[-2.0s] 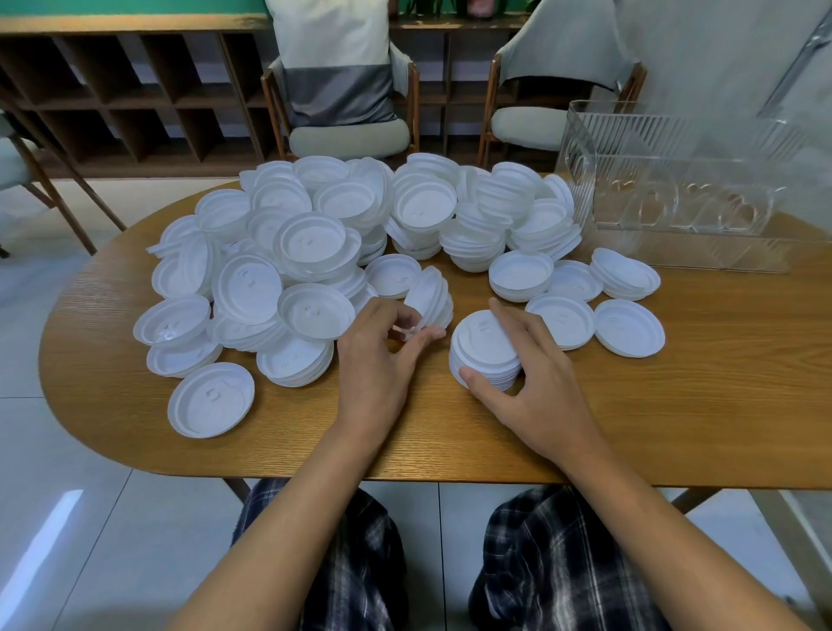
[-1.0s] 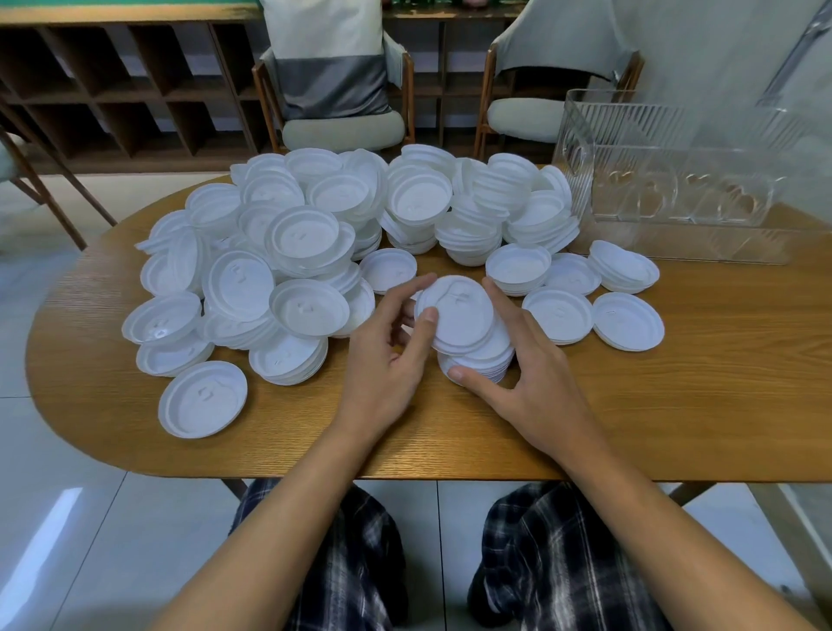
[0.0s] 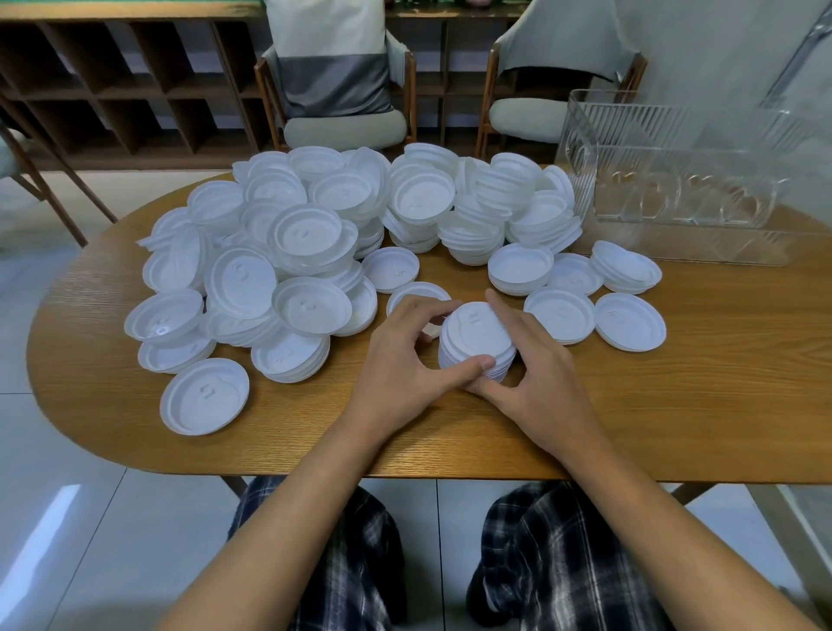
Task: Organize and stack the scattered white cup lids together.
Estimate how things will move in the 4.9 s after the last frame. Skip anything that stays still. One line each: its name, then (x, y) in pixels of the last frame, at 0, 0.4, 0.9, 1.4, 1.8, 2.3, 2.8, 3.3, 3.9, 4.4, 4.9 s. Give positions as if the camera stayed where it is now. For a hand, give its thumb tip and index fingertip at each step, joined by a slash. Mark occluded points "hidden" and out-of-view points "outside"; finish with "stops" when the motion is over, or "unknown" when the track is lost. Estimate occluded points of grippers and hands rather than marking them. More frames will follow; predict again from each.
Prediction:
white cup lid: (419, 306) (419, 306) (426, 306) (430, 303) (426, 289) (453, 303) (469, 315) (476, 305) stops
white cup lid: (390, 268) (390, 268) (390, 268) (390, 268) (390, 268) (390, 268) (390, 268) (390, 268) (395, 266) (424, 279) (418, 263)
left hand: (486, 361)/(462, 305) (484, 349)/(460, 309) (427, 316)/(430, 303) (431, 326)/(421, 324) (417, 310)/(401, 263) (454, 322)/(427, 277) (481, 339)/(457, 286) (435, 296)/(441, 282) (424, 307)/(423, 298) (425, 306)/(433, 301) (407, 291)/(406, 248)
right hand: (459, 376)/(489, 294) (456, 376)/(490, 294) (455, 371)/(493, 290) (458, 364)/(498, 286) (458, 361)/(496, 278) (444, 352)/(480, 264) (449, 359)/(474, 275) (446, 351)/(478, 269) (454, 347)/(481, 267) (456, 347)/(485, 267) (457, 340)/(487, 262)

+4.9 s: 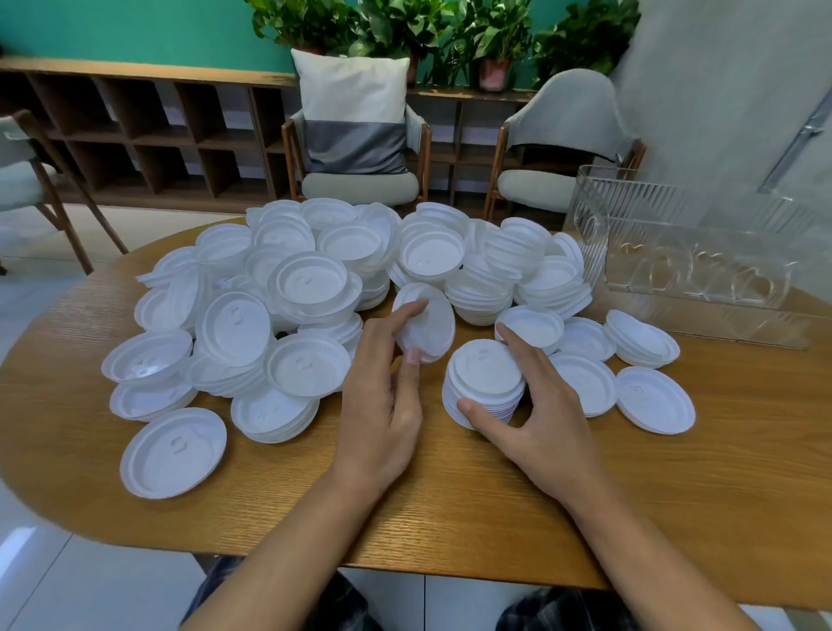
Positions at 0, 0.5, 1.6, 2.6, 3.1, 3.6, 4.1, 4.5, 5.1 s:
white cup lid: (424, 321) (472, 353) (472, 374) (441, 372) (441, 372) (441, 372) (441, 372) (441, 372) hidden
white cup lid: hidden hidden hidden hidden hidden (391, 365) (457, 339) (459, 343) (479, 372)
left hand: (410, 350)/(413, 305) (438, 364)/(452, 321) (490, 407)/(463, 345) (376, 400)/(365, 363) (340, 406)/(322, 356) (376, 393)/(384, 367) (452, 352)/(451, 323) (436, 328)/(439, 296) (506, 395)/(472, 347)
right hand: (461, 406)/(496, 325) (455, 415)/(485, 325) (456, 428)/(490, 334) (423, 420)/(456, 327) (410, 425)/(444, 328) (429, 426)/(459, 333) (465, 417)/(496, 336) (467, 413)/(505, 326) (463, 425)/(486, 341)

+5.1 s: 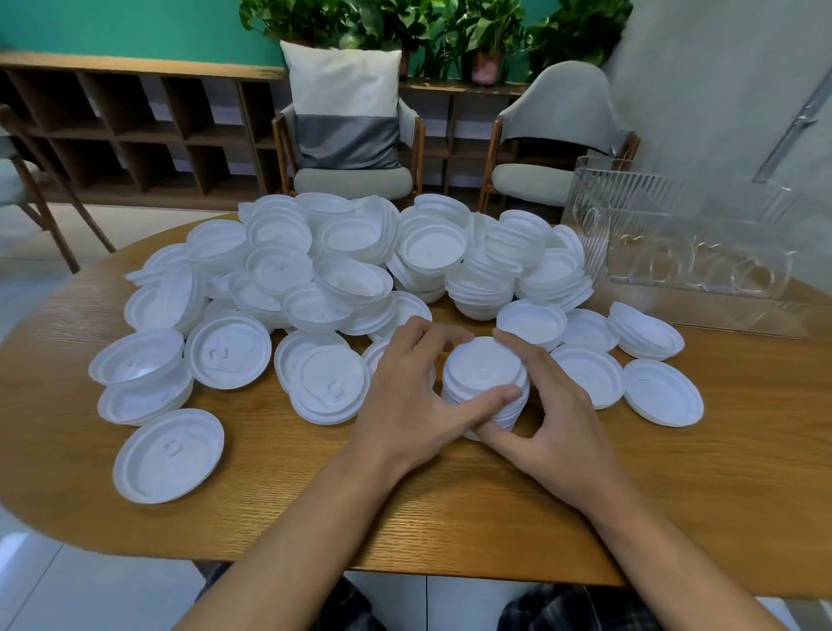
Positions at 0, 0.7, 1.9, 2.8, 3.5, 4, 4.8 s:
white cup lid: (484, 367) (481, 368) (487, 376) (506, 366) (506, 366) (506, 366) hidden
white cup lid: (383, 359) (383, 359) (383, 359) (423, 349) (455, 343) (481, 337) (499, 361)
left hand: (512, 390)/(476, 342) (478, 394)/(471, 321) (509, 412)/(482, 328) (434, 382)/(432, 380) (446, 367)/(434, 346) (449, 321)/(450, 292) (513, 392)/(492, 305)
right hand: (469, 422)/(490, 335) (471, 423)/(493, 335) (473, 432)/(500, 335) (479, 412)/(511, 326) (481, 402)/(511, 326) (480, 403)/(532, 306) (484, 409)/(512, 325)

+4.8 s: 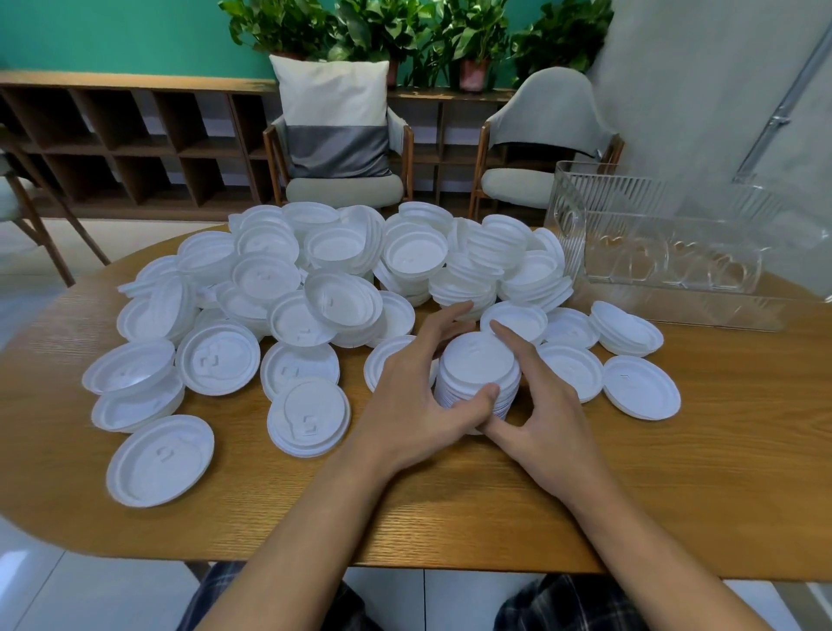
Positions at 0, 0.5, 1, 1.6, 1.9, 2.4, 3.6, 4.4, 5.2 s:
white cup lid: (393, 363) (393, 363) (405, 372) (406, 357) (425, 337) (458, 337) (480, 358) (479, 365) (489, 365)
left hand: (491, 390)/(470, 307) (498, 398)/(474, 314) (448, 367)/(443, 345) (425, 386)/(420, 382) (425, 364)/(413, 353) (415, 316)/(417, 285) (497, 389)/(465, 304) (507, 393)/(471, 315) (430, 383)/(428, 363)
right hand: (465, 407)/(490, 325) (467, 418)/(489, 330) (457, 415)/(487, 333) (463, 411)/(492, 332) (460, 408)/(491, 329) (459, 405)/(505, 310) (459, 418)/(492, 327) stops

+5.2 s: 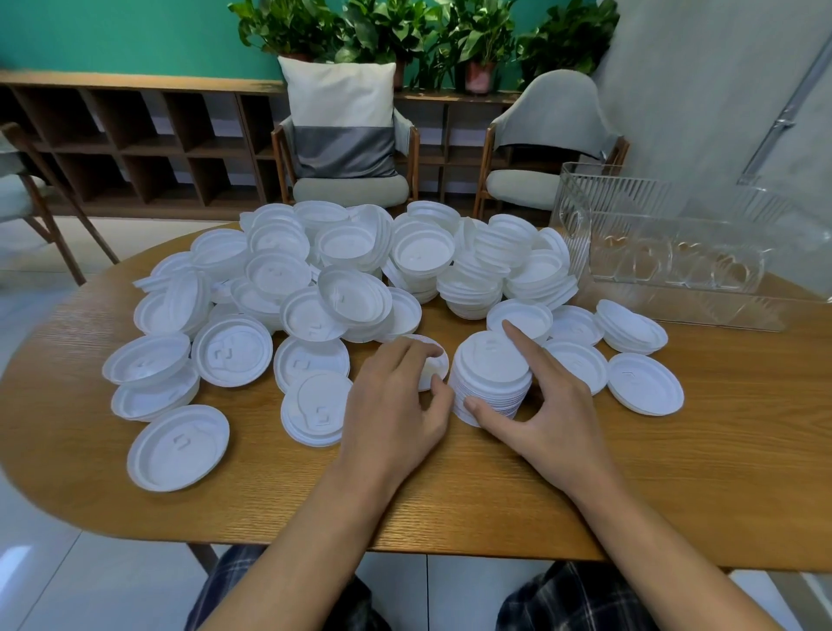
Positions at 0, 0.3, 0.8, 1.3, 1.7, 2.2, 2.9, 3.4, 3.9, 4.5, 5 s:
white cup lid: (419, 362) (415, 358) (438, 328) (476, 326) (496, 352) (487, 349) (487, 348) (492, 352) (491, 354) (492, 354) (493, 360)
left hand: (438, 377)/(436, 357) (433, 383)/(435, 379) (398, 316)/(408, 309) (453, 291)/(453, 300) (487, 312)/(489, 326) (512, 373)/(485, 295) (512, 371)/(483, 287) (504, 378)/(487, 294) (521, 374)/(493, 302) (520, 383)/(496, 314) (495, 383)/(476, 320)
right hand: (469, 406)/(502, 323) (470, 405)/(504, 322) (468, 396)/(504, 316) (467, 400)/(512, 303) (466, 400)/(507, 308) (471, 406)/(498, 322) (473, 400)/(497, 327) (474, 401)/(501, 325) stops

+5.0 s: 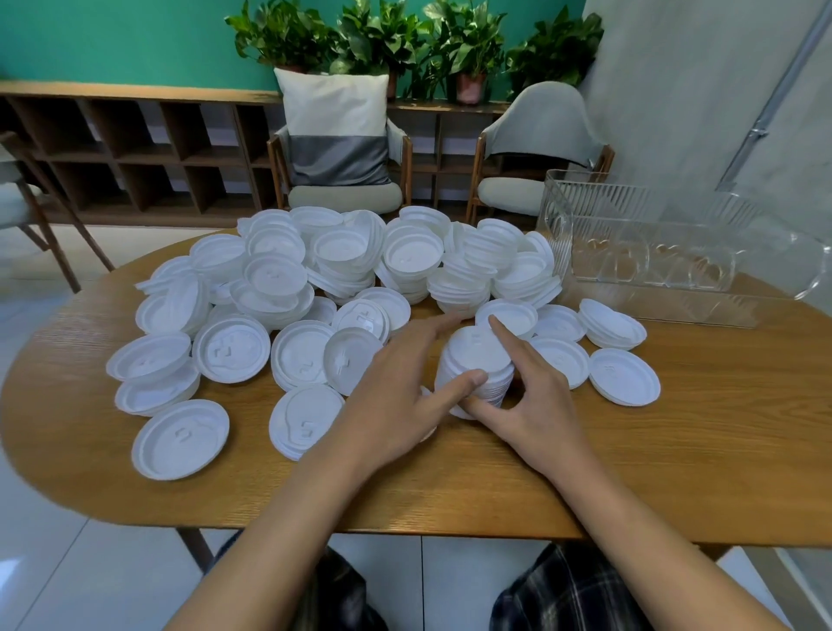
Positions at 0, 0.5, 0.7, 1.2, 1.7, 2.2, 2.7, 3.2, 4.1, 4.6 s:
white cup lid: (404, 416) (406, 398) (410, 391) (417, 328) (466, 338) (474, 350) (474, 352) (476, 353) (468, 355) (468, 355)
translucent white cup lid: (354, 360) (354, 360) (354, 360) (354, 360) (354, 360) (354, 360) (354, 360) (354, 360) (354, 360) (387, 352)
left hand: (480, 374)/(463, 315) (410, 428)/(429, 411) (411, 411)/(431, 377) (396, 323)/(397, 302) (439, 321)/(444, 326) (467, 381)/(474, 298) (481, 388)/(474, 289) (502, 378)/(478, 295) (371, 430)/(354, 372) (382, 395)/(383, 367)
right hand: (455, 393)/(488, 316) (454, 398)/(490, 317) (453, 397)/(489, 316) (455, 396)/(479, 325) (454, 396)/(485, 314) (456, 394)/(479, 320) (456, 396)/(481, 318) (464, 414)/(486, 320) (449, 406)/(469, 326) (449, 404)/(469, 326)

